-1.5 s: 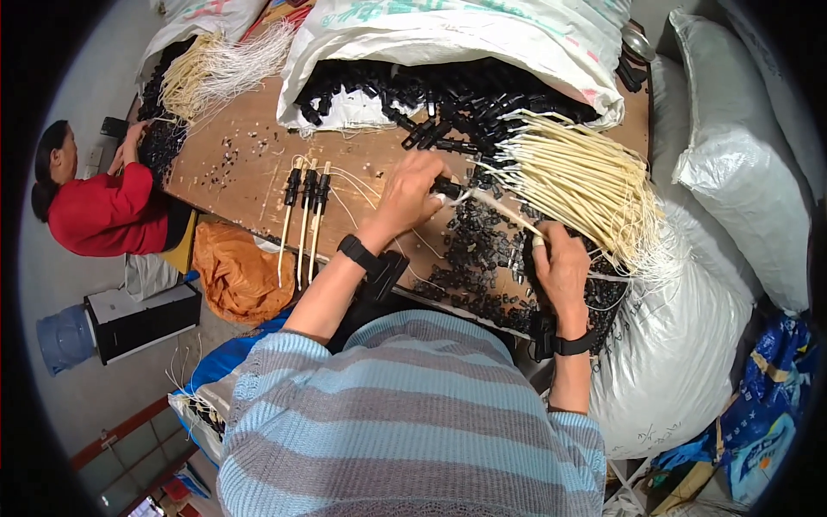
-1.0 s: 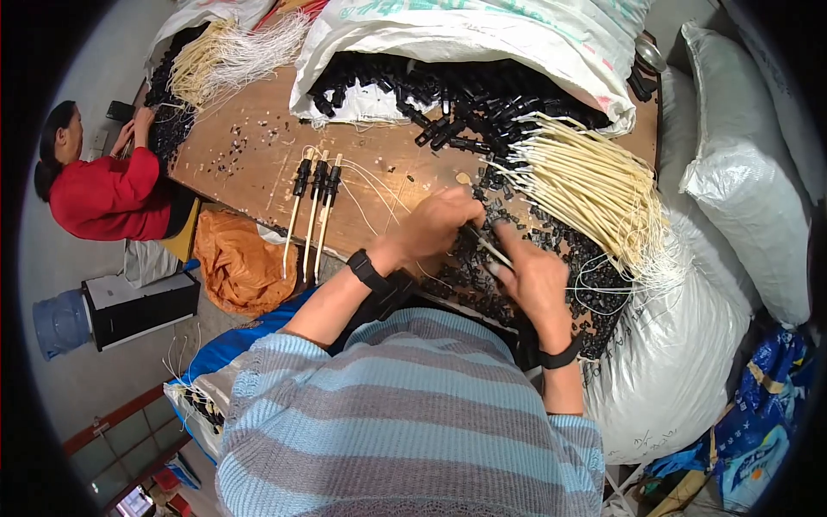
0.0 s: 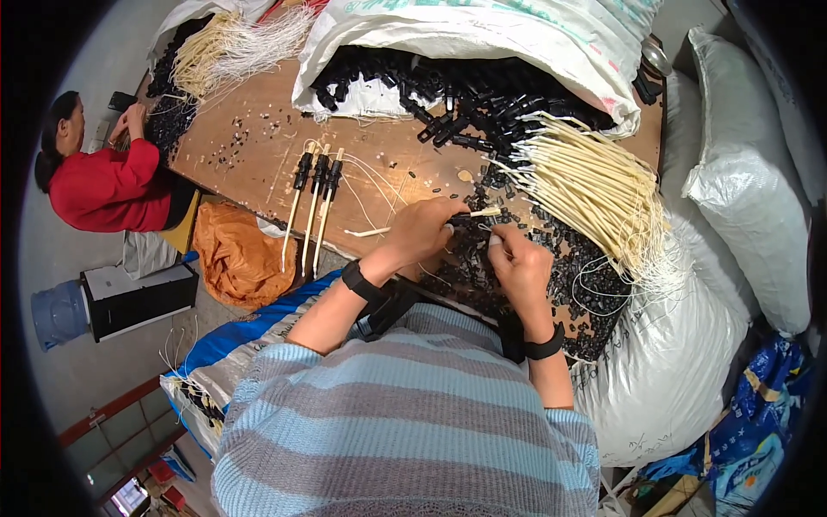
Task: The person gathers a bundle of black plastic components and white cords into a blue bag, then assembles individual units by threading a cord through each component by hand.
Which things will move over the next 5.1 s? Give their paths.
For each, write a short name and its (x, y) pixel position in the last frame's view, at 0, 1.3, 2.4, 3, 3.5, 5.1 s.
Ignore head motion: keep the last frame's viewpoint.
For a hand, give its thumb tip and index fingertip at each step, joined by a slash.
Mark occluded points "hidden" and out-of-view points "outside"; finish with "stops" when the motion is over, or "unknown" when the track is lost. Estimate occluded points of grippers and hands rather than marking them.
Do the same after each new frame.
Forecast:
black plastic tube component: (459, 218) hidden hidden hidden (481, 237) (334, 179)
cream cord with white string: (433, 222) (439, 243) (458, 237) (399, 223) (401, 227) hidden
left hand: (444, 227)/(464, 207) (415, 194)/(434, 181) (440, 225)/(454, 217) (473, 239)/(491, 218) (464, 244)/(478, 232) (380, 191)/(390, 167)
right hand: (495, 238)/(496, 230) (502, 254)/(499, 249) (489, 238)/(486, 239) (503, 242)/(500, 231) (487, 242)/(494, 239) (558, 241)/(558, 234)

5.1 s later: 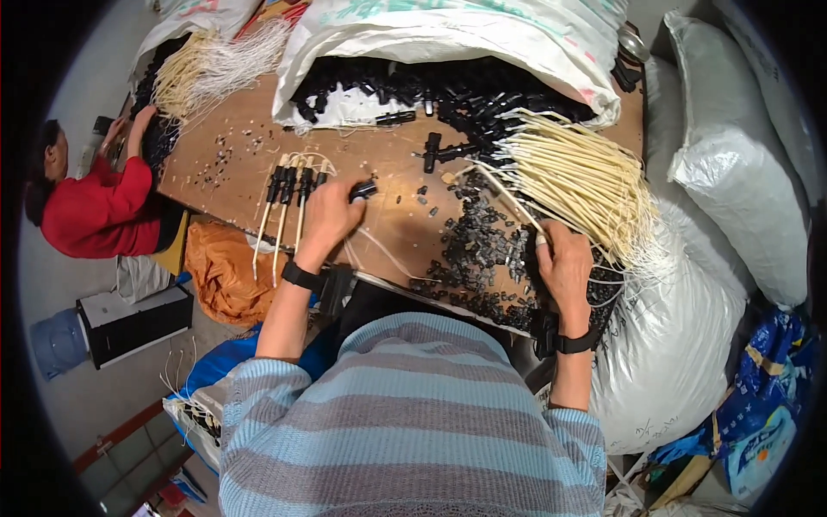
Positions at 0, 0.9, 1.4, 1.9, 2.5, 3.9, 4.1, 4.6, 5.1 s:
black plastic tube component: (362, 190) (401, 199) (434, 217) (452, 237) hidden hidden hidden (466, 231) (455, 233)
cream cord with white string: (512, 200) (421, 185) (405, 225) (382, 232) (381, 225) (407, 242) (444, 227) (440, 221) (437, 232)
left hand: (364, 200)/(371, 175) (414, 217)/(415, 205) (423, 222)/(438, 207) (433, 242)/(458, 223) (441, 237)/(448, 225) (473, 244)/(489, 239) (459, 235)/(472, 222) (443, 223)/(454, 211) (448, 243)/(467, 225)
right hand: (545, 235)/(544, 228) (501, 256)/(502, 246) (476, 234)/(476, 224) (465, 243)/(464, 230) (468, 239)/(465, 228) (479, 237)/(472, 229) (482, 233)/(484, 226) (476, 237)/(487, 226) (486, 255)/(475, 235)

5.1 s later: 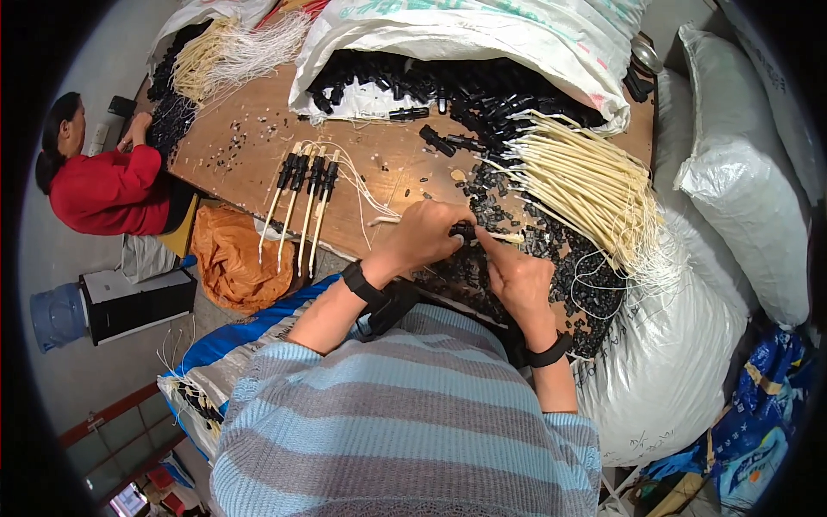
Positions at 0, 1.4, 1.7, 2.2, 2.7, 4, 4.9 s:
black plastic tube component: (463, 230) (331, 180) stops
cream cord with white string: (446, 227) (319, 222) stops
black plastic tube component: (437, 141) (426, 172) (433, 199) (439, 205) (445, 211) hidden (474, 228)
cream cord with white string: hidden (505, 205) (467, 221) (496, 242) (469, 196) (428, 238) (462, 221)
left hand: (456, 239)/(475, 223) (421, 178)/(435, 159) (426, 203)/(451, 194) (461, 235)/(480, 224) (447, 224)/(453, 210) (423, 200)/(440, 182) (463, 227)/(474, 216)
right hand: (492, 253)/(483, 233) (531, 235)/(532, 225) (495, 245)/(492, 230) (513, 234)/(516, 230) (466, 244)/(470, 227) (483, 239)/(481, 235) (484, 231)/(487, 223)

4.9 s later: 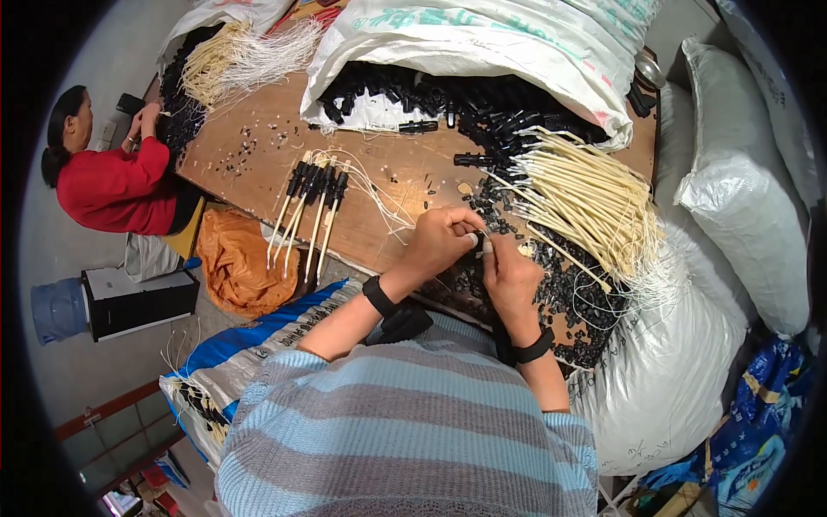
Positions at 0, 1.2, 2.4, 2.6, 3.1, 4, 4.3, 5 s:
black plastic tube component: (479, 240) (376, 193) (319, 186) stops
cream cord with white string: (468, 233) (351, 216) (294, 224) stops
black plastic tube component: (472, 160) (472, 160) (460, 227) (451, 219) (466, 225) hidden hidden hidden
cream cord with white string: hidden hidden (482, 241) (498, 242) (489, 211) (389, 241) (385, 237) (412, 247)
left hand: (468, 238)/(479, 228) (374, 195)/(371, 187) (449, 213)/(467, 208) (449, 215)/(461, 213) (458, 233)/(460, 222) (450, 251)/(472, 235) (450, 246)/(459, 244) (473, 244)/(486, 237)
right hand: (489, 243)/(492, 235) (492, 231)/(494, 226) (500, 256)/(495, 240) (522, 257)/(528, 233) (472, 255)/(481, 250) (470, 252)/(469, 239) (468, 255)/(466, 244) (487, 245)/(487, 243)

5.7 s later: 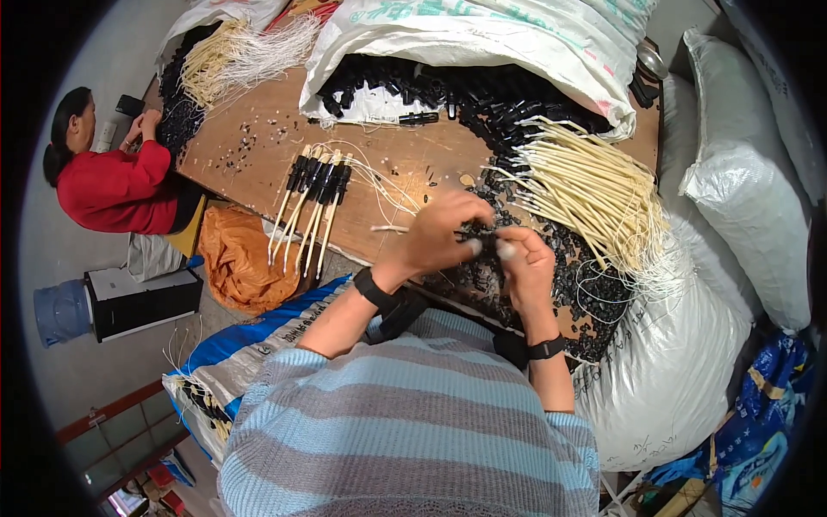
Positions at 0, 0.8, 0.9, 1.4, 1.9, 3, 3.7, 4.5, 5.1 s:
black plastic tube component: (476, 231) (433, 216) (374, 199) (362, 193) (351, 189) stops
cream cord with white string: (407, 230) (406, 223) (345, 227) (337, 229) (329, 230) stops
black plastic tube component: (419, 118) (419, 118) (419, 118) (417, 120) (433, 177) (465, 214) (470, 234) hidden hidden
cream cord with white string: hidden hidden hidden (562, 222) (489, 207) (487, 200) (397, 223) (409, 219) (420, 216)
left hand: (470, 232)/(484, 219) (424, 216)/(429, 207) (378, 198)/(377, 185) (422, 134)/(414, 109) (429, 184)/(439, 164) (465, 226)/(469, 218) (452, 234)/(474, 221) (467, 228)/(476, 218) (487, 216)/(507, 188)
right hand: (496, 244)/(496, 232) (494, 231)/(498, 223) (489, 238)/(494, 231) (573, 244)/(580, 241) (520, 243)/(521, 229) (473, 254)/(480, 239) (489, 242)/(486, 232) (484, 241)/(483, 237) (495, 222)/(489, 222)

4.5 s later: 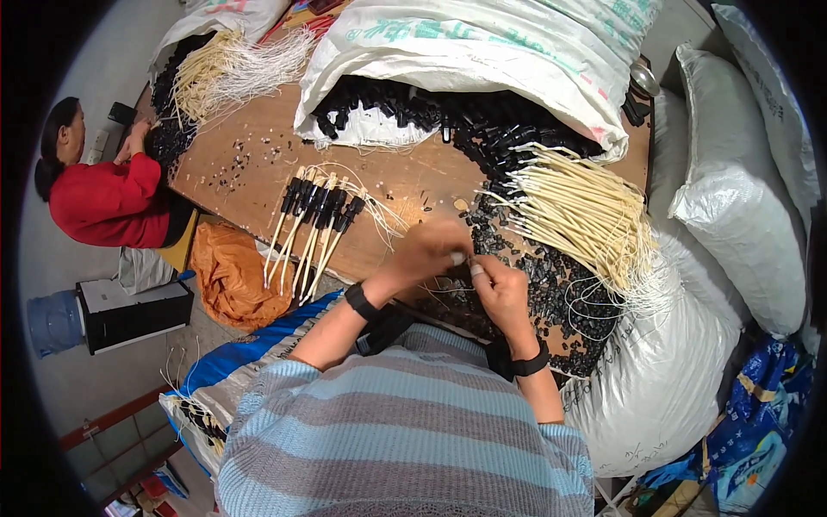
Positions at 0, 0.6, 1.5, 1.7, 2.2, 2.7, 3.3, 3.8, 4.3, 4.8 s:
black plastic tube component: hidden hidden (484, 250) (476, 254) (361, 207) (353, 216) stops
cream cord with white string: (403, 244) (414, 241) (405, 253) (402, 251) (337, 235) (329, 256) stops
black plastic tube component: hidden hidden hidden hidden hidden hidden (453, 211) (455, 221) (456, 232) (466, 249)
cream cord with white string: hidden hidden hidden hidden hidden hidden (493, 232) (516, 270) (478, 219) (435, 247)
left hand: (460, 253)/(469, 243) (479, 240)/(499, 214) (472, 260)/(487, 243) (470, 262)/(479, 250) (362, 213)/(359, 199) (458, 158)/(474, 141) (448, 220)/(465, 199) (477, 258)/(493, 256) (456, 249)/(465, 234) (448, 252)/(470, 240)
right hand: (476, 265)/(476, 261) (487, 246)/(481, 246) (509, 260)/(503, 245) (491, 267)/(492, 254) (487, 251)/(492, 244) (565, 256)/(569, 250) (518, 261)/(516, 247) (518, 266)/(525, 245) (471, 270)/(475, 256) (485, 261)/(484, 251)

